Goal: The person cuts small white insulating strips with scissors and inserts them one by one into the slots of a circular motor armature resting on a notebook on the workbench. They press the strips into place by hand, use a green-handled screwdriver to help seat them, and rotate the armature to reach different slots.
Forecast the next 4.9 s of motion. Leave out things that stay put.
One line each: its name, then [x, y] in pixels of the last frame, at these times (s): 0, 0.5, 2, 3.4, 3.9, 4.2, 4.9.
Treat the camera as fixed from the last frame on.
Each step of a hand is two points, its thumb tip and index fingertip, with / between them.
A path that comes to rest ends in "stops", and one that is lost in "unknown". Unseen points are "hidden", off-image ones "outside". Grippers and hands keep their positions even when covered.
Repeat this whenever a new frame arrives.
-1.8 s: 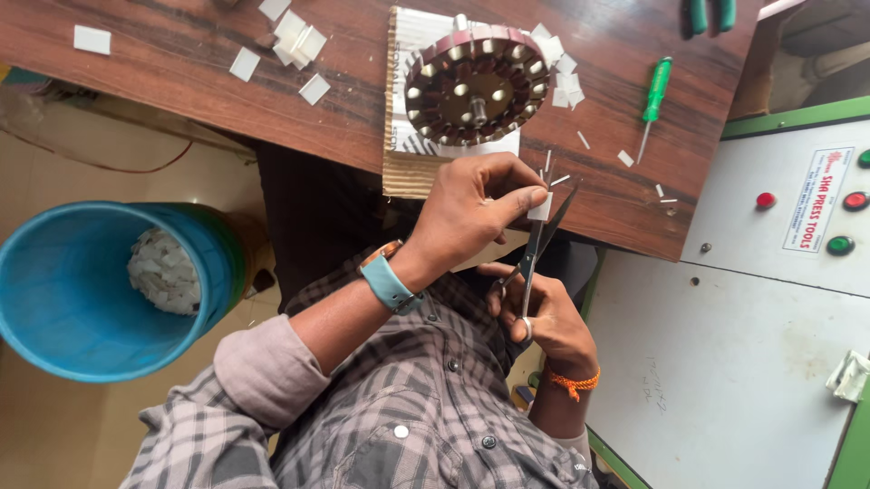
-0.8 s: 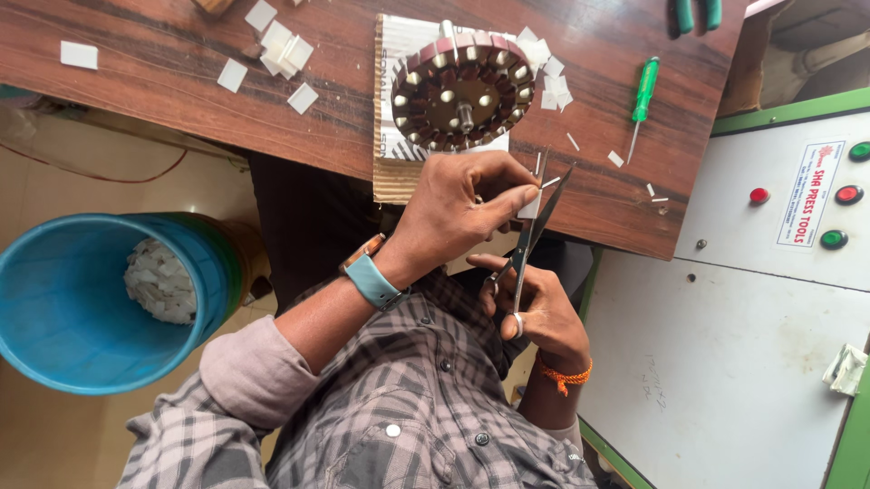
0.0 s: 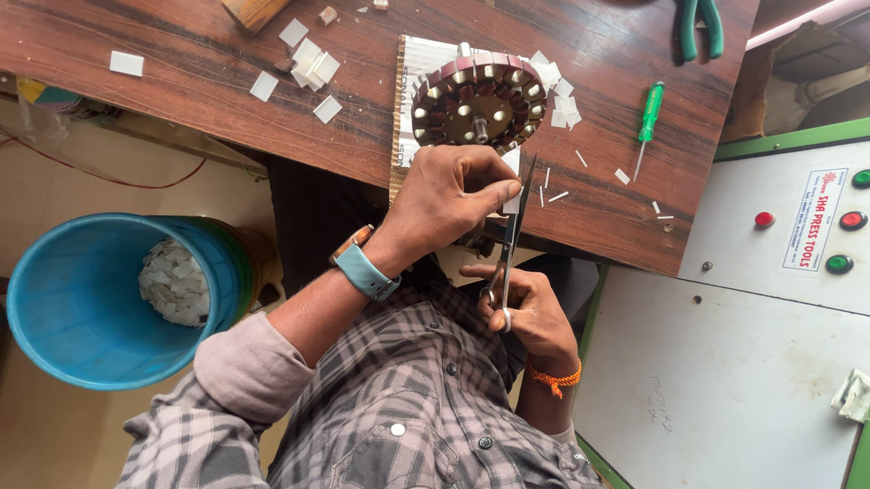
steel scissors: [511, 236] [601, 236] [601, 217] [499, 220] [501, 220] [499, 216] [587, 224]
small white insulating strip: [511, 202] [503, 202] hidden [496, 182] [496, 184] [492, 180] [503, 176]
left hand: [515, 185]/[512, 184] [502, 185]/[519, 183] [516, 242]/[527, 227] [495, 173]/[495, 174] [496, 174]/[494, 176] [491, 171]/[491, 173] [493, 167]/[498, 160]
right hand: [488, 324]/[467, 272] [542, 297]/[524, 243] [513, 227]/[533, 209] [484, 315]/[452, 258] [488, 317]/[453, 256] [480, 312]/[455, 257] [537, 298]/[510, 239]

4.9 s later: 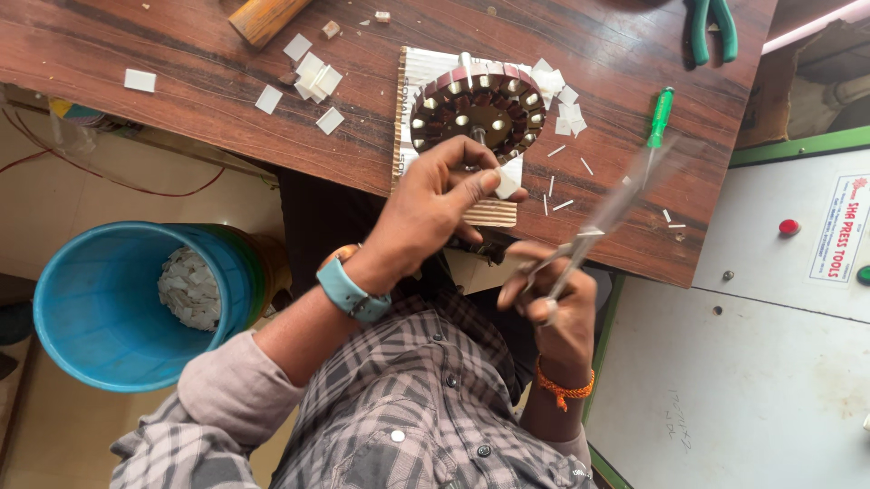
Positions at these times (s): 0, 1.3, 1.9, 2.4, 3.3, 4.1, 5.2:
steel scissors: [590, 234] [509, 248] [728, 221] [669, 196] stops
small white insulating strip: [506, 185] [512, 217] [499, 206] [511, 218] [524, 217] [512, 215] [513, 209]
left hand: [495, 175]/[500, 168] [504, 210]/[508, 204] [495, 207]/[487, 208] [503, 216]/[503, 210] [516, 219]/[521, 218] [504, 225]/[506, 209] [503, 216]/[512, 196]
right hand: [541, 308]/[515, 248] [471, 339]/[465, 290] [692, 251]/[742, 230] [655, 230]/[654, 199] [526, 221]/[534, 219] [512, 220]/[513, 206] [516, 210]/[523, 200]

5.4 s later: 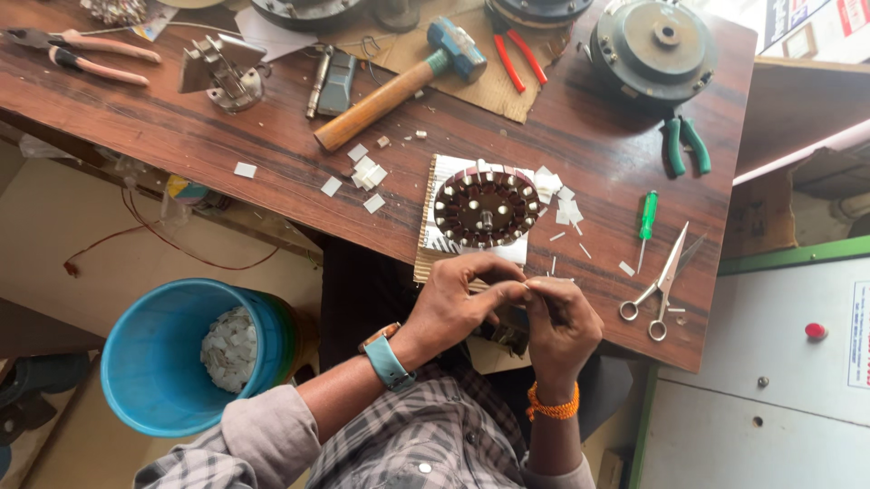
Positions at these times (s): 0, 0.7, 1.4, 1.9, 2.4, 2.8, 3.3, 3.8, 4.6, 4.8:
circular motor armature: [485, 206] [485, 206] [485, 206] [485, 206] [485, 206] [485, 206] [494, 206] [496, 207] [497, 224] [496, 221]
small white insulating strip: [526, 285] [529, 301] [534, 288] [517, 285] [525, 297] [532, 306] [566, 304] [554, 307] [522, 238] [515, 241]
left hand: [521, 290]/[526, 280] [524, 300]/[519, 298] [530, 295]/[519, 288] [516, 304]/[508, 285] [507, 329]/[499, 320] [498, 298]/[500, 262] [483, 213]/[497, 183] [489, 215]/[498, 210] [498, 242]/[506, 199] [495, 239]/[503, 190]
right hand: [527, 287]/[534, 284] [534, 300]/[536, 287] [536, 291]/[535, 285] [525, 290]/[526, 284] [525, 319]/[528, 321] [543, 306]/[541, 307] [574, 306]/[577, 306] [563, 310]/[567, 309] [517, 237]/[525, 243] [510, 242]/[518, 246]

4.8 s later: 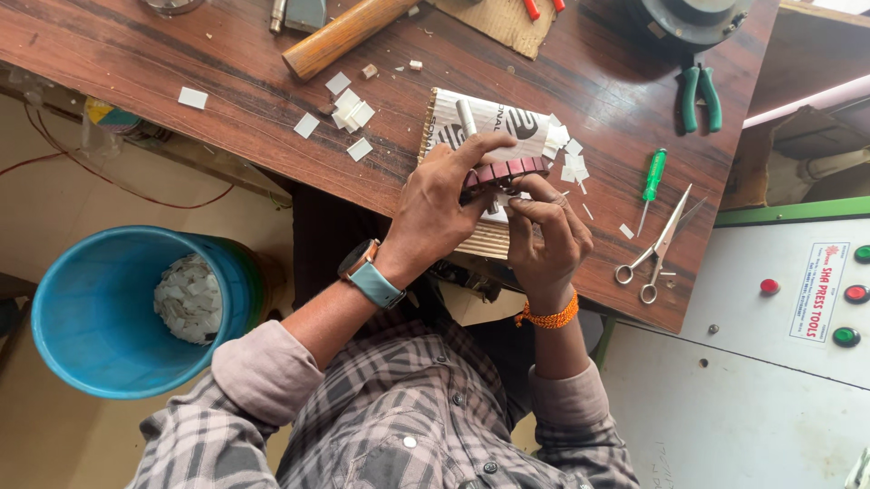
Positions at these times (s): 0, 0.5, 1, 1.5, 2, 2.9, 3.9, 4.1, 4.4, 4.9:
circular motor armature: [503, 178] [501, 173] [486, 163] [490, 181] [489, 180] [506, 193] [511, 193] [512, 194] [512, 195] [506, 183]
small white insulating strip: [517, 198] [514, 207] [505, 183] [502, 215] [504, 219] [537, 200] [532, 205] [529, 206] [524, 207] [527, 189]
left hand: [494, 195]/[511, 140] [492, 191]/[514, 153] [462, 182]/[481, 153] [471, 193]/[493, 178] [487, 200]/[458, 108] [495, 200]/[522, 153] [497, 204]/[518, 180] [496, 205]/[519, 179] [500, 205]/[515, 180] [513, 194]/[523, 169]
right hand: [510, 199]/[520, 204] [506, 202]/[519, 206] [501, 180]/[512, 183] [506, 215]/[511, 214] [510, 218]/[516, 219] [543, 201]/[546, 203] [544, 209]/[543, 199] [540, 208]/[544, 200] [532, 206]/[538, 201] [538, 194]/[543, 184]

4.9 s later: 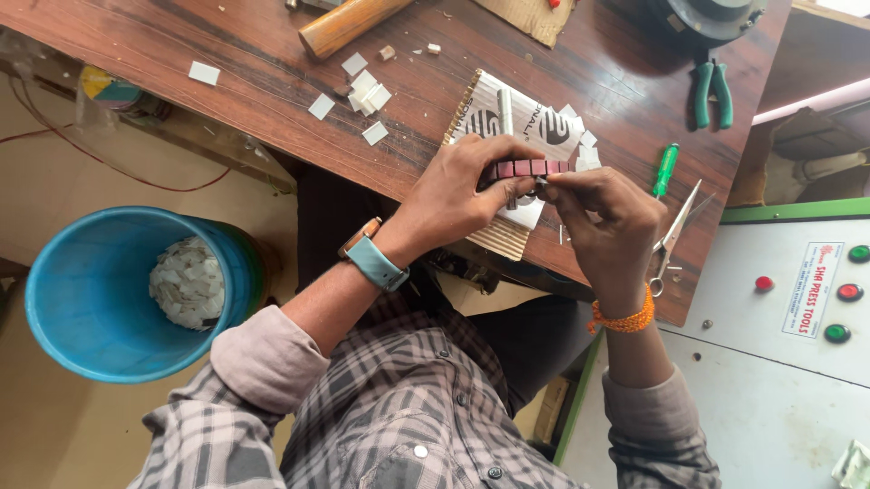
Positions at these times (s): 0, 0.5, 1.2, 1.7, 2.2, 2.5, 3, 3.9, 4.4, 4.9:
circular motor armature: [523, 173] [517, 167] [524, 160] [521, 165] [526, 168] [528, 169] [523, 179] [513, 198] [515, 214] [505, 240]
small white insulating strip: [542, 179] [530, 176] [529, 169] [522, 176] [524, 178] [525, 180] hidden hidden hidden hidden
left hand: [528, 184]/[538, 159] [510, 187]/[525, 161] [511, 179]/[523, 152] [512, 181]/[531, 154] [526, 187]/[531, 164] [526, 189]/[526, 168] [526, 194]/[535, 153] [511, 214]/[509, 182] [515, 250]/[514, 196] [502, 267]/[499, 222]
right hand: [553, 185]/[559, 175] [540, 183]/[545, 169] [549, 184]/[535, 164] [535, 190]/[523, 171] [550, 204]/[530, 181] [544, 198]/[531, 183] [533, 200]/[558, 143] [512, 220]/[538, 177] [516, 227]/[543, 190] [506, 256]/[535, 221]

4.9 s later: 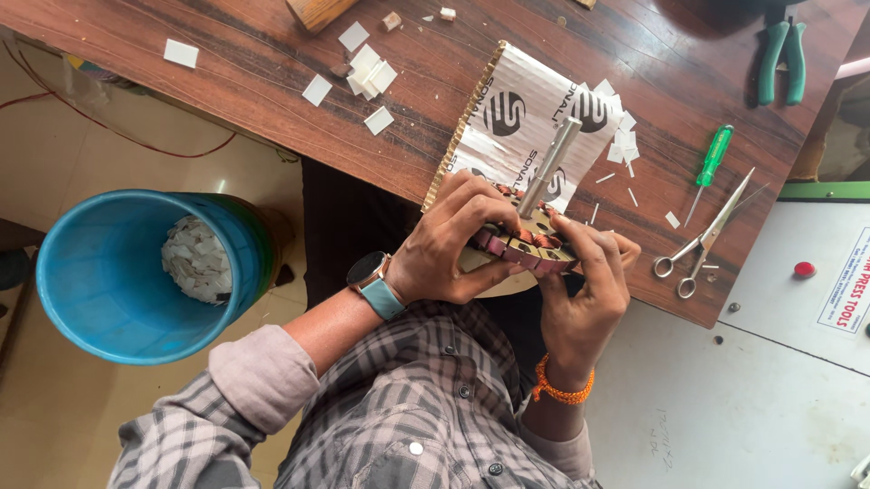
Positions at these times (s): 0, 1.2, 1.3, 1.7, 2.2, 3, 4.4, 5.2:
circular motor armature: [523, 239] [533, 195] [535, 198] [540, 197] [534, 192] [533, 190] [533, 231] [537, 226]
green-handled screwdriver: [710, 166] [710, 166] [710, 166] [710, 166] [698, 143] [626, 241] [630, 303] [638, 278]
left hand: [518, 268]/[518, 222] [524, 215]/[559, 169] [517, 214]/[558, 185] [516, 205]/[553, 181] [539, 213]/[540, 180] [531, 209]/[541, 176] [522, 255]/[545, 217] [535, 246]/[553, 211]
right hand: [523, 255]/[558, 217] [554, 203]/[580, 158] [550, 205]/[578, 161] [555, 211]/[584, 164] [685, 150]/[730, 102] [602, 236]/[712, 226] [621, 295]/[669, 292] [613, 270]/[648, 257]

